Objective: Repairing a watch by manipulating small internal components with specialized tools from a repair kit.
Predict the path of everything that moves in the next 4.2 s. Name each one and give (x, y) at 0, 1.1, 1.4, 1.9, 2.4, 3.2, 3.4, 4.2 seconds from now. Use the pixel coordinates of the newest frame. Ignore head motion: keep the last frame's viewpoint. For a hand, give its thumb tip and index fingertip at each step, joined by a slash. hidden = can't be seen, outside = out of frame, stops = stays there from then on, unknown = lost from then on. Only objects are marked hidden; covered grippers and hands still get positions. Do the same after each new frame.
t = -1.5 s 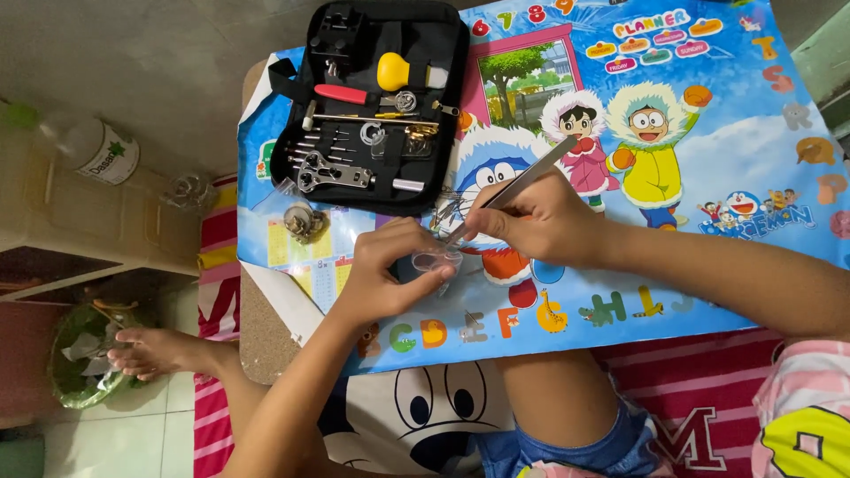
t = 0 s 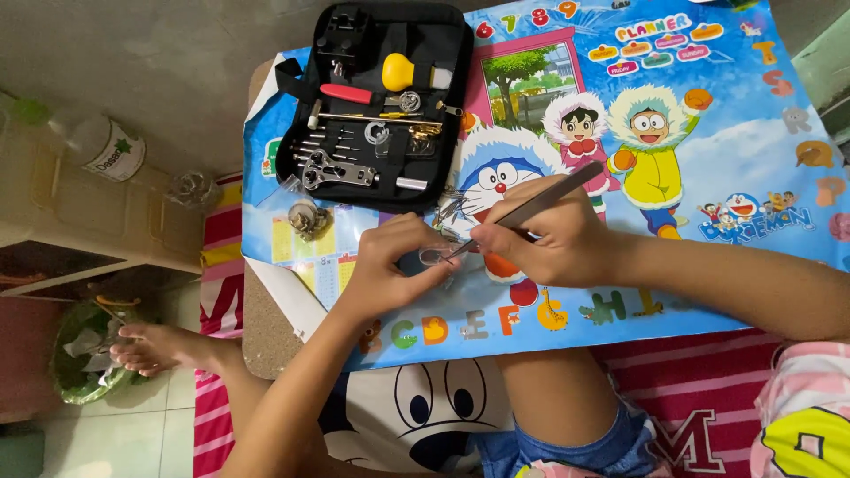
metal tweezers: (525, 212) (512, 161) (510, 165) (504, 172) (498, 177) (484, 170) (484, 175) (498, 156)
small clear plastic container: (432, 262) (443, 264) (445, 265) (445, 265) (441, 255) (437, 252) (438, 250) (449, 256)
left hand: (460, 260)/(454, 258) (470, 276)/(467, 262) (470, 276)/(467, 261) (471, 276)/(470, 260) (468, 262)/(464, 250) (464, 257)/(452, 241) (464, 256)/(451, 240) (478, 267)/(465, 254)
right hand: (472, 224)/(490, 255) (483, 167)/(501, 190) (480, 171)/(502, 192) (477, 176)/(501, 198) (472, 183)/(503, 200) (464, 177)/(492, 193) (463, 182)/(493, 196) (482, 160)/(495, 191)

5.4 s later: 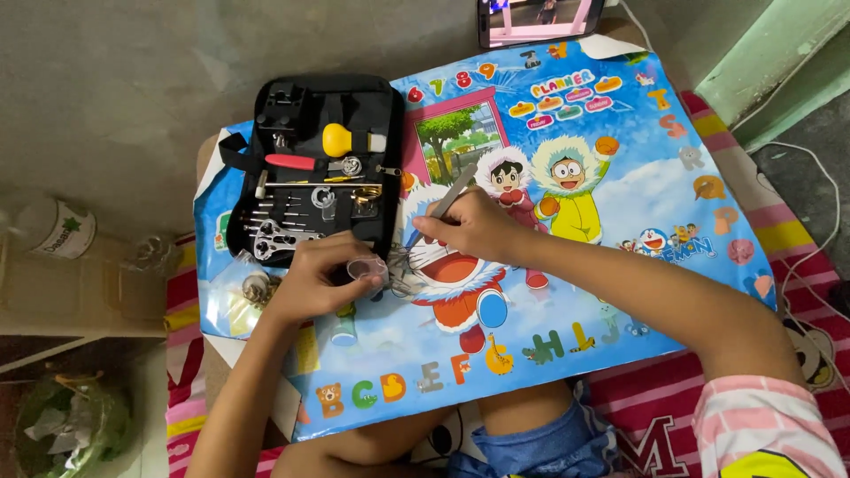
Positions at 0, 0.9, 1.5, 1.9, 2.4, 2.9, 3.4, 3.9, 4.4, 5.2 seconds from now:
metal tweezers: (441, 208) (438, 236) (440, 237) (444, 265) (442, 274) (448, 269) (444, 240) (435, 248) stops
small clear plastic container: (365, 272) (360, 288) (362, 298) (371, 304) (371, 304) (373, 306) (378, 306) stops
left hand: (381, 275)/(377, 273) (381, 298)/(377, 285) (387, 307)/(379, 300) (393, 312)/(385, 306) (394, 313)/(387, 303) (396, 319)/(387, 310) stops
right hand: (418, 219)/(430, 244) (413, 248)/(443, 253) (413, 243)/(443, 258) (405, 276)/(418, 295) (405, 289)/(421, 301) (415, 276)/(435, 293) (423, 247)/(436, 274) (412, 254)/(432, 277) (409, 262)/(430, 280) (411, 261)/(432, 280)

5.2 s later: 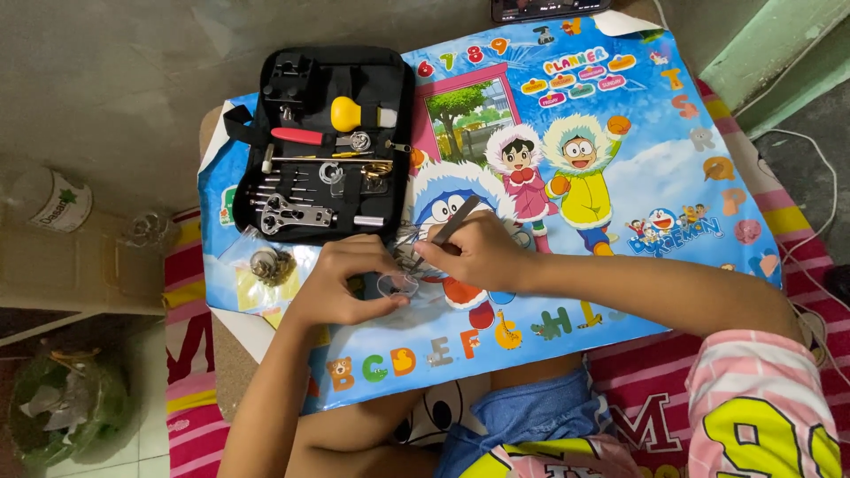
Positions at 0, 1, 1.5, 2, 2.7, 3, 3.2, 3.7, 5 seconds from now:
metal tweezers: (445, 232) (445, 246) (444, 249) (446, 228) (456, 235) (463, 203) (463, 209) (456, 282) (438, 258)
small clear plastic container: (394, 285) (395, 286) (394, 287) (395, 287) (394, 287) (395, 285) (394, 285) (389, 283) (377, 281)
right hand: (422, 241)/(441, 260) (423, 249)/(450, 257) (420, 256)/(445, 259) (426, 241)/(446, 255) (421, 250)/(432, 272) (436, 213)/(445, 239) (436, 227)/(463, 248) (428, 292)/(469, 290) (413, 264)/(443, 265)

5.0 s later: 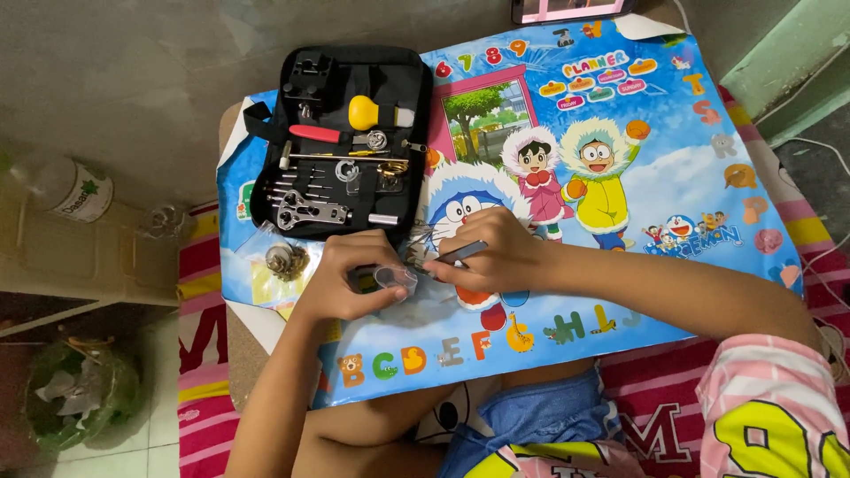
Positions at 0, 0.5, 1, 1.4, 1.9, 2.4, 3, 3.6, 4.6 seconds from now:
metal tweezers: (452, 258) (450, 271) (449, 275) (448, 270) (482, 223) (467, 262) (462, 303) (461, 266) (454, 236)
right hand: (427, 263)/(456, 265) (429, 274)/(454, 272) (429, 273)/(450, 274) (431, 266)/(451, 272) (449, 223)/(464, 254) (430, 266)/(448, 280) (433, 319)/(477, 310) (433, 276)/(476, 290) (432, 235)/(465, 249)

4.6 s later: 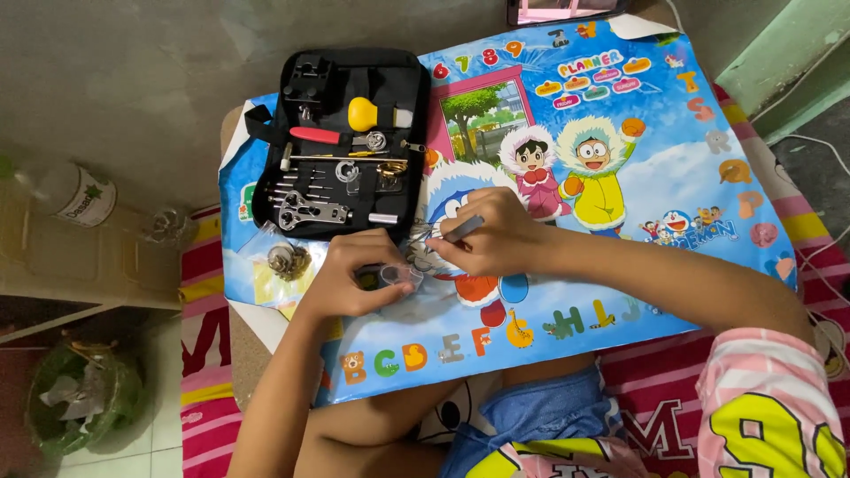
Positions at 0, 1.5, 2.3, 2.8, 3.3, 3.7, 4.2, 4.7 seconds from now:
metal tweezers: (454, 235) (449, 221) (440, 281) (461, 253) (474, 244) (466, 249) (465, 252) (465, 257)
right hand: (432, 235)/(465, 247) (424, 213)/(456, 237) (399, 279)/(449, 284) (420, 248)/(466, 257) (442, 246)/(478, 243) (440, 252)/(469, 246) (440, 256)/(463, 248) (441, 260)/(470, 249)

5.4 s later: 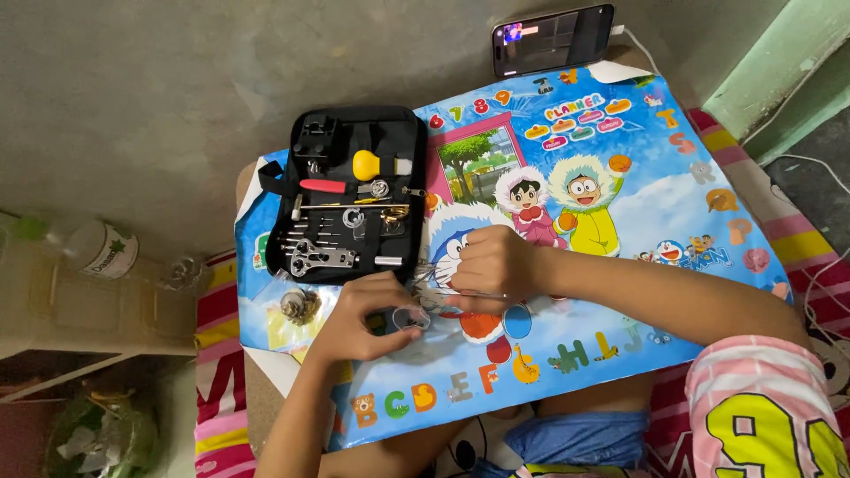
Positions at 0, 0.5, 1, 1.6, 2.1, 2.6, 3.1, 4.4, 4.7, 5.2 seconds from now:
metal tweezers: (466, 293) (465, 291) (471, 287) (469, 286) (465, 286) stops

